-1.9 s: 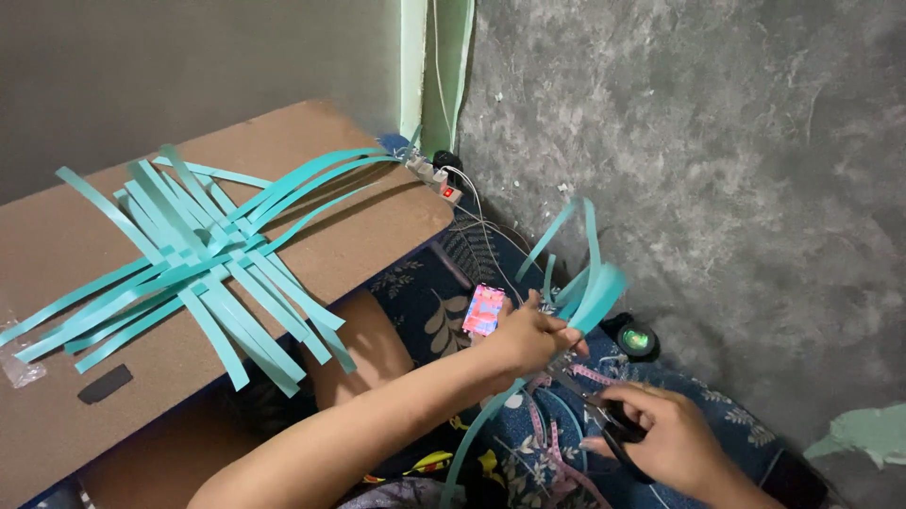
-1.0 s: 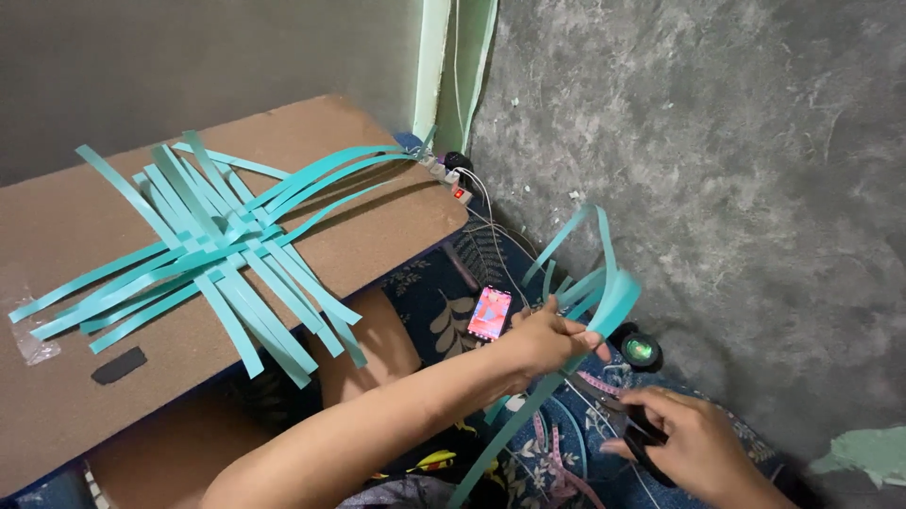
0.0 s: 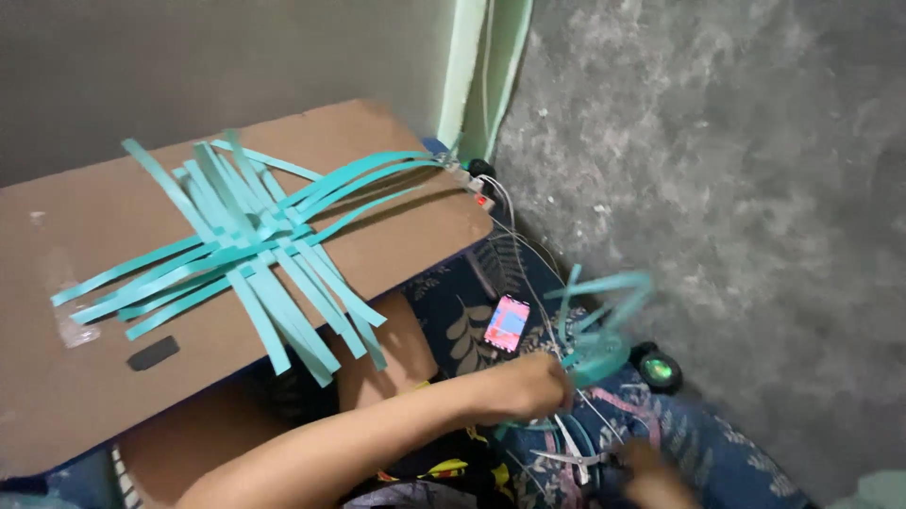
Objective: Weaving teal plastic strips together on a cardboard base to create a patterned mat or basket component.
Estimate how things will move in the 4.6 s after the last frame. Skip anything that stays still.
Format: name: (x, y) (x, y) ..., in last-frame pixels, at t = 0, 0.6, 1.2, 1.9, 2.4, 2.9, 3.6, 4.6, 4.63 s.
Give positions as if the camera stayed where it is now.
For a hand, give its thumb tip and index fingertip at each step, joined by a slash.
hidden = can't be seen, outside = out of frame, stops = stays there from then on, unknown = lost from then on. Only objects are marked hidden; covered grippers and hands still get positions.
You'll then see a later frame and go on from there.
bunch of teal plastic strips: (597, 356) (352, 478) outside outside outside outside (173, 438) (188, 434) (188, 435)
left hand: (550, 405)/(558, 419) outside outside outside outside outside (121, 467)/(151, 419) (120, 465)/(102, 422) (121, 464)/(102, 424)
right hand: (620, 450)/(616, 445) outside outside unknown

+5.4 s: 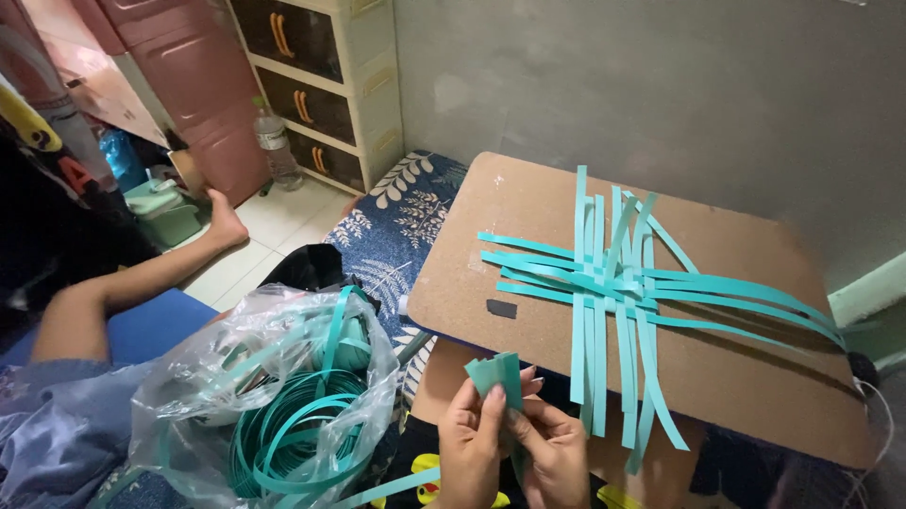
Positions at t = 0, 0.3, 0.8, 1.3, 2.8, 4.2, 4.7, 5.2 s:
bunch of teal plastic strips: (500, 390) (501, 390) (520, 398) outside outside (494, 477) (489, 498) (553, 498)
left hand: (498, 386)/(513, 365) (499, 386)/(514, 366) (508, 399)/(541, 372) (550, 450)/(570, 423) (610, 490)/(639, 484) unknown
right hand: (505, 408)/(499, 401) (509, 407)/(498, 398) (513, 418)/(508, 404) (553, 449)/(549, 426) (639, 497)/(604, 490) outside outside outside

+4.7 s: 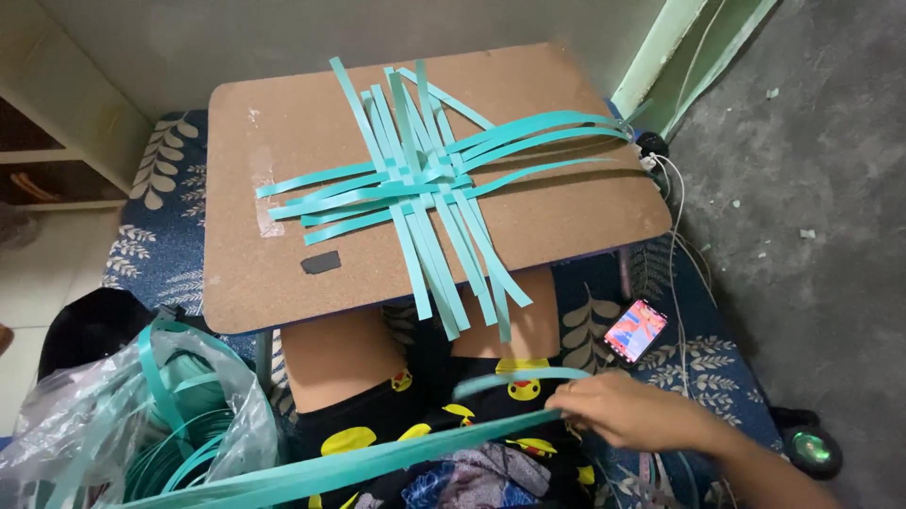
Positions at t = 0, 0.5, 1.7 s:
bunch of teal plastic strips: (382, 457) (419, 436) (415, 375)
right hand: (581, 425)/(551, 424) (536, 411)/(515, 400) (631, 333)/(620, 307)

